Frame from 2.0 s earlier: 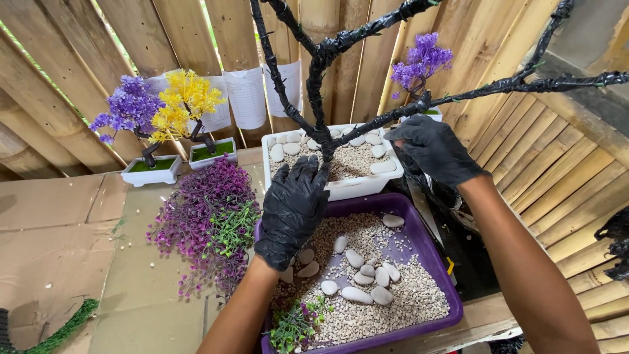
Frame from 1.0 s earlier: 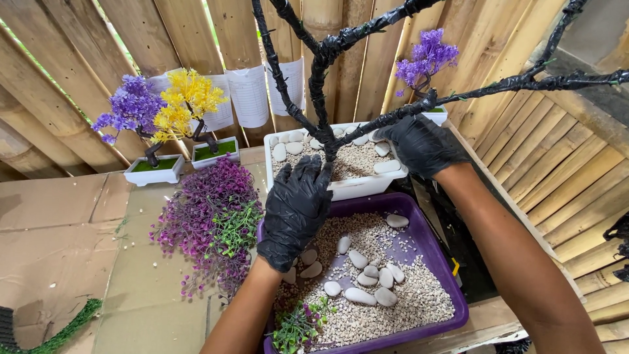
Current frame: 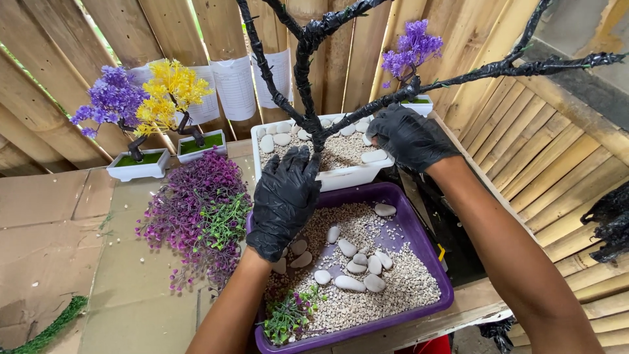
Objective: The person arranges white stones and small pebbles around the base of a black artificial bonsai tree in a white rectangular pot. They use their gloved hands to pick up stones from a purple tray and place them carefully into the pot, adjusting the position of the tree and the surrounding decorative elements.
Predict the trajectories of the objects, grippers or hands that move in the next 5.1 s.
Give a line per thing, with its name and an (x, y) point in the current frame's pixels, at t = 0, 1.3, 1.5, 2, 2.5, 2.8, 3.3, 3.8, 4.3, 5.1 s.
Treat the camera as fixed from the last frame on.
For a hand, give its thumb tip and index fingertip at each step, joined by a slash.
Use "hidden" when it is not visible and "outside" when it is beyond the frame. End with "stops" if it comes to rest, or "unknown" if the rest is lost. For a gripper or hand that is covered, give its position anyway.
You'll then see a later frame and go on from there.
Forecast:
narrow white oval stone: (384, 260) (383, 250) (382, 252) (374, 141) (367, 147) (367, 148) (367, 148) (368, 141) stops
left hand: (321, 188)/(320, 153) (319, 187)/(320, 153) (319, 188)/(320, 154) (319, 189)/(320, 153) (319, 192)/(319, 154) (319, 190)/(320, 154) (320, 190)/(319, 152) (321, 190)/(321, 154) (321, 190)/(320, 154) (313, 190)/(296, 134)
right hand: (369, 140)/(373, 129) (378, 258)/(374, 244) (377, 251)/(372, 244) (369, 141)/(374, 136) (369, 140)/(368, 137) (377, 143)/(378, 141) (373, 146)/(367, 142) (370, 154)/(373, 150) (366, 186)/(364, 155) (367, 184)/(367, 152)

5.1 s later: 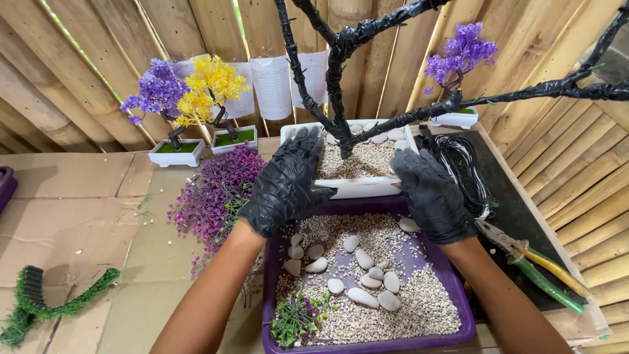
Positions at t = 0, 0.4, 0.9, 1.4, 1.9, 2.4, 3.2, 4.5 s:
left hand: (335, 196)/(324, 136) (334, 196)/(326, 140) (336, 199)/(338, 141) (337, 200)/(343, 141) stops
right hand: (393, 194)/(397, 161) (386, 192)/(384, 141) (362, 197)/(358, 141) (371, 183)/(370, 128) (367, 138)/(372, 136) (368, 137)/(371, 135) (366, 134)/(369, 135) (362, 133)/(370, 136)

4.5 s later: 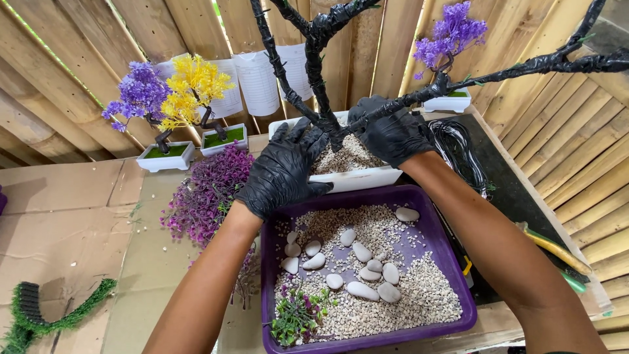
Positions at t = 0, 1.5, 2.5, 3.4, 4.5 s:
flat white oval stone: (407, 214) (403, 216) (378, 129) (384, 139) hidden
right hand: (353, 124)/(362, 126) (405, 222)/(412, 217) (381, 128)/(380, 122) (376, 147)/(378, 130) (373, 140)/(379, 129)

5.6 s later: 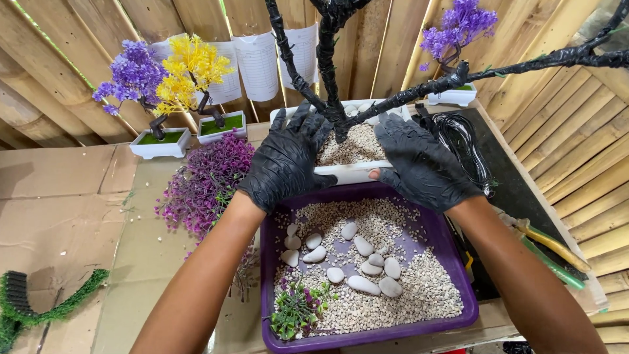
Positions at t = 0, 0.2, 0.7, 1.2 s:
right hand: (371, 171)/(374, 126) (374, 175)/(375, 126) (374, 176)/(371, 127) (362, 182)/(367, 120)

